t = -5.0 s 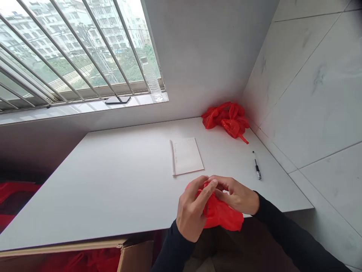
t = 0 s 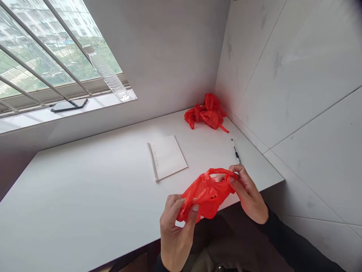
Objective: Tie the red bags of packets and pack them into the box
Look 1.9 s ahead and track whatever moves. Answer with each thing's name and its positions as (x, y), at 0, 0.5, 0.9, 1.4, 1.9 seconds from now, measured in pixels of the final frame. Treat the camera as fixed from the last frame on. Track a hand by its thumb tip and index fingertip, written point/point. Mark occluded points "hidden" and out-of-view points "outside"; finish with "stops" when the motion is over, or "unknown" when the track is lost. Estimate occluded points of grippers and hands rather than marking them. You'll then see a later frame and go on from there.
red plastic bag: (205, 195) (203, 207) (201, 215) (205, 225) (200, 226)
left hand: (195, 208)/(194, 206) (170, 205)/(179, 202) (187, 204)/(189, 193) (196, 201)/(209, 200) (199, 217)/(203, 207)
right hand: (231, 178)/(228, 178) (236, 186)/(227, 192) (219, 201)/(214, 210) (214, 201)/(210, 195) (206, 192)/(196, 190)

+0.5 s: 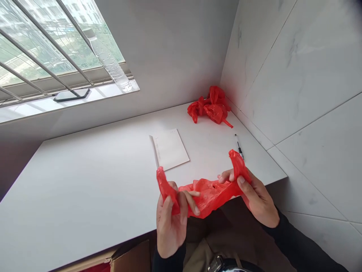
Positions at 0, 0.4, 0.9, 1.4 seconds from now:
red plastic bag: (206, 196) (204, 204) (208, 214) (201, 215)
left hand: (171, 194)/(181, 192) (189, 194)/(191, 184) (198, 192)/(211, 191) (200, 207)/(204, 197)
right hand: (238, 179)/(229, 184) (221, 192)/(215, 200) (216, 192)/(212, 186) (208, 184)/(198, 182)

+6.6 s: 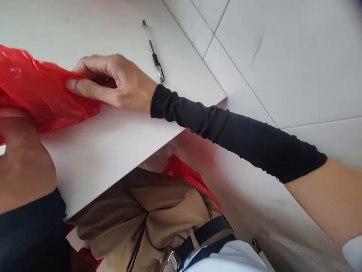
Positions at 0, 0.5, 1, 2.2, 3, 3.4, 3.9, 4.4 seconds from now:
red plastic bag: (42, 92) outside outside hidden hidden hidden hidden hidden
right hand: (40, 70)/(57, 87) (29, 59)/(43, 76) (18, 62)/(22, 65) unknown

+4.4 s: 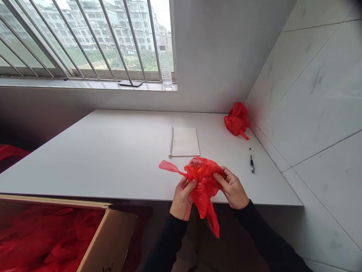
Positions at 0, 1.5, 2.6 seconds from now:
red plastic bag: (202, 181) (203, 189) (208, 187)
left hand: (196, 179)/(196, 175) (196, 185)/(193, 173) (204, 189)/(204, 177)
right hand: (216, 173)/(212, 170) (209, 178)/(207, 171) (215, 175)/(211, 170)

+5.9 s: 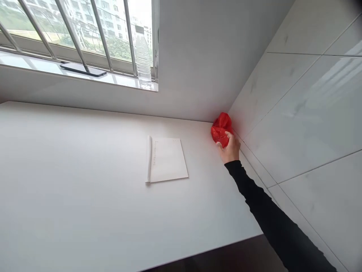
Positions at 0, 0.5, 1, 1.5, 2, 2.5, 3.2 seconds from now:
red plastic bag: (220, 135) (203, 145) (187, 155) (192, 166) (194, 163) (193, 160) (192, 153)
right hand: (217, 144)/(222, 135) (218, 137)/(216, 136) (202, 147)/(195, 145) (203, 151)/(198, 150) (202, 153)/(200, 152) (202, 153)/(199, 150) (202, 154)/(200, 147)

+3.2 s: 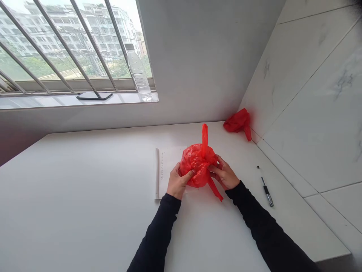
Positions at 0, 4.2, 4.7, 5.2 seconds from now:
red plastic bag: (238, 122) (238, 122) (236, 123) (214, 159)
right hand: (207, 165)/(207, 155) (223, 144)/(225, 140) (227, 129)/(227, 129) unknown

